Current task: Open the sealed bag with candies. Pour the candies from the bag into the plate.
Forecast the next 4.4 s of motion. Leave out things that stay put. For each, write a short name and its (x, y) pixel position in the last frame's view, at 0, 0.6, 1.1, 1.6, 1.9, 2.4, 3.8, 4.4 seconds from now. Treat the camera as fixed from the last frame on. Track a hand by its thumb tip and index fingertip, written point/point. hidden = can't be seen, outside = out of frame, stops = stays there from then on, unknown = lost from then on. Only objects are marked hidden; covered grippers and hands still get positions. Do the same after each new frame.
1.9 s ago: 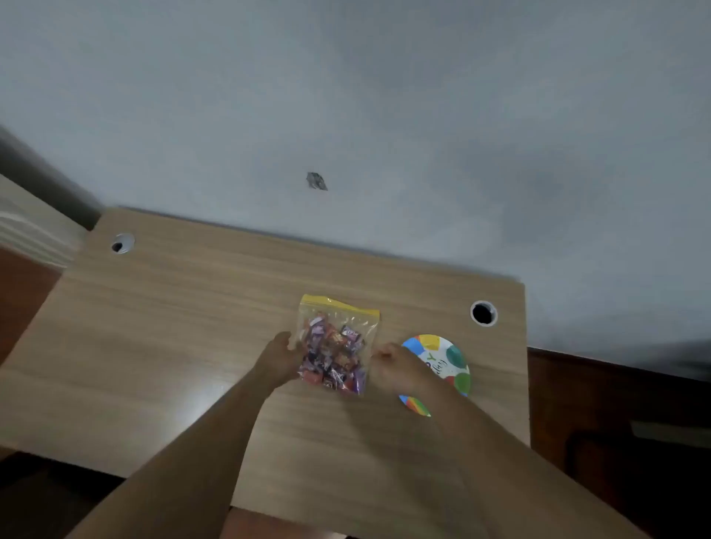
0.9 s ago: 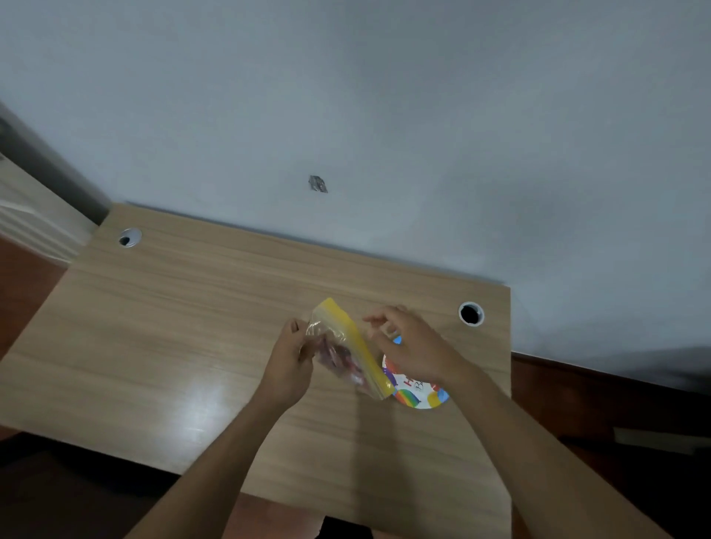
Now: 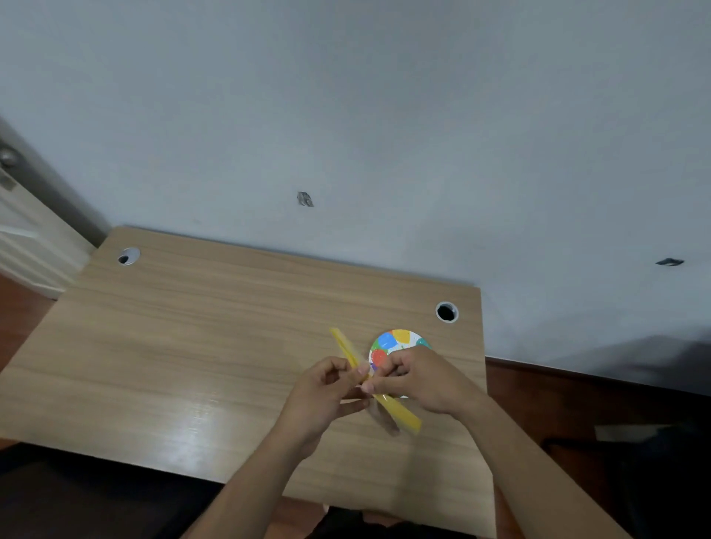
clear zip bag of candies with yellow seal: (377, 389) (359, 376) (351, 360) (382, 365) (400, 377) (416, 360) (412, 403) (410, 400)
left hand: (365, 368)/(360, 378) (349, 367)/(353, 376) (310, 360)/(313, 365) (307, 374)/(317, 384) (395, 401)/(390, 332) (397, 354)/(419, 349) (403, 375)/(405, 402) (400, 379)/(398, 406)
right hand: (365, 386)/(378, 386) (368, 362)/(376, 373) (391, 331)/(397, 338) (402, 321)/(409, 326) (406, 328)/(412, 331) (465, 326)/(428, 336) (425, 391)/(426, 409) (424, 390)/(424, 406)

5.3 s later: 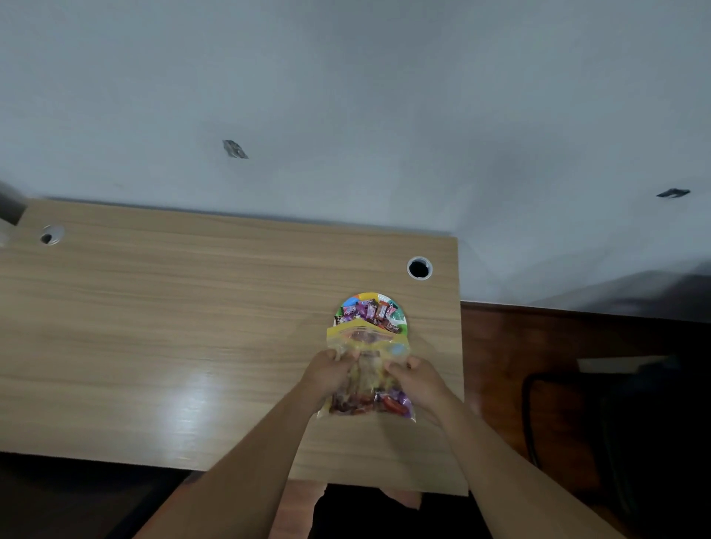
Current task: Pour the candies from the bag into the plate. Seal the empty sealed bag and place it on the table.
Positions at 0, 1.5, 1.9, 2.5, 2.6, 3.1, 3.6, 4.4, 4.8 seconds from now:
clear zip bag of candies with yellow seal: (367, 371) (310, 305) (314, 313) (298, 301) (292, 294) (270, 283) (268, 288) (262, 348) (260, 321)
left hand: (360, 349)/(342, 364) (258, 297)/(258, 300) (250, 303)/(250, 306) (236, 282)/(231, 297) (227, 278)/(221, 293) (165, 262)/(165, 278) (163, 281)/(162, 290) (173, 343)/(181, 342) (169, 319)/(172, 312)
right hand: (384, 362)/(385, 372) (269, 306)/(282, 297) (253, 313)/(266, 309) (246, 296)/(271, 289) (246, 295)/(274, 288) (271, 292)/(297, 289) (286, 306)/(318, 310) (279, 350)/(294, 355) (319, 325)/(320, 323)

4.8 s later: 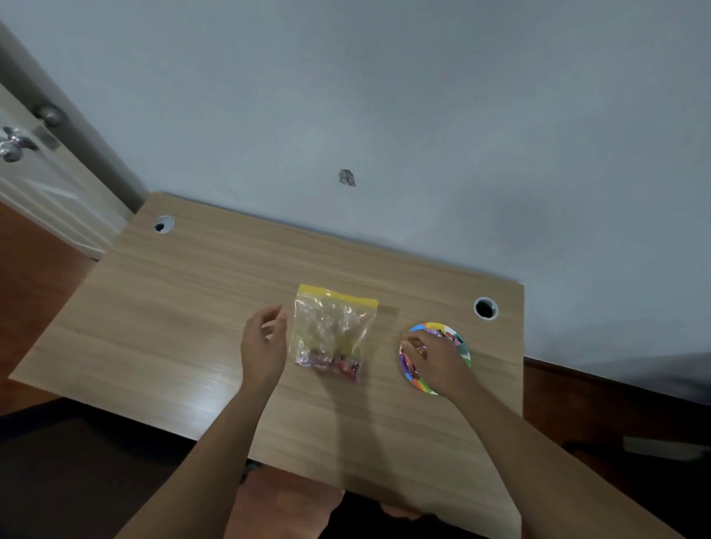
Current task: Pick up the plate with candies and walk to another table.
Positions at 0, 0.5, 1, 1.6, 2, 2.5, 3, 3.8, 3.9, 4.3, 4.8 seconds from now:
colorful birthday paper plate: (434, 358) (434, 358) (438, 357) (446, 364) (475, 382) (575, 503) outside outside outside hidden hidden
left hand: (283, 313)/(281, 307) (386, 342)/(387, 344) (407, 348)/(406, 352) (418, 356)/(420, 358) (438, 366)/(435, 367) (533, 464)/(532, 465) outside outside outside outside unknown
right hand: (406, 343)/(403, 342) (484, 364)/(483, 365) (472, 368)/(470, 369) (483, 374)/(481, 376) (518, 403)/(516, 402) outside outside unknown

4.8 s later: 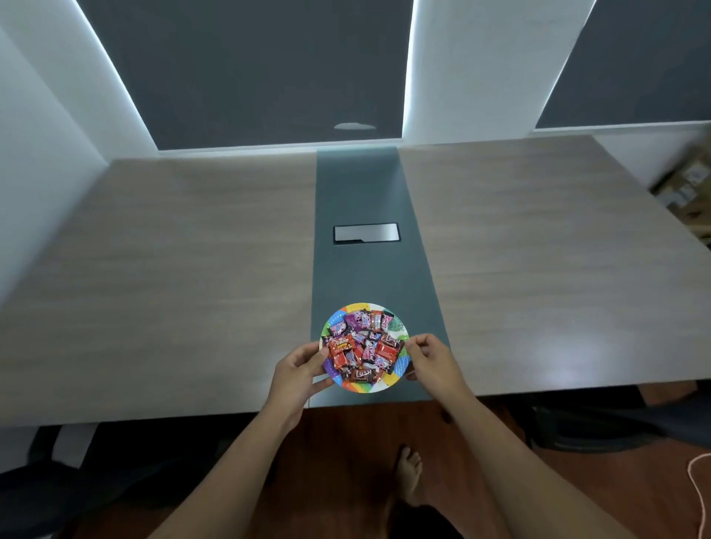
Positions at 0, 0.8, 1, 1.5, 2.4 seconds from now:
colorful birthday paper plate: (364, 348) (383, 265) (377, 249) (367, 231) (367, 231)
left hand: (325, 349)/(329, 348) (349, 266)/(354, 267) (344, 249)/(349, 249) (342, 231)/(342, 234) (344, 231)/(343, 235)
right hand: (410, 341)/(409, 350) (418, 260)/(417, 266) (409, 244)/(408, 250) (391, 227)/(391, 232) (390, 228)/(391, 233)

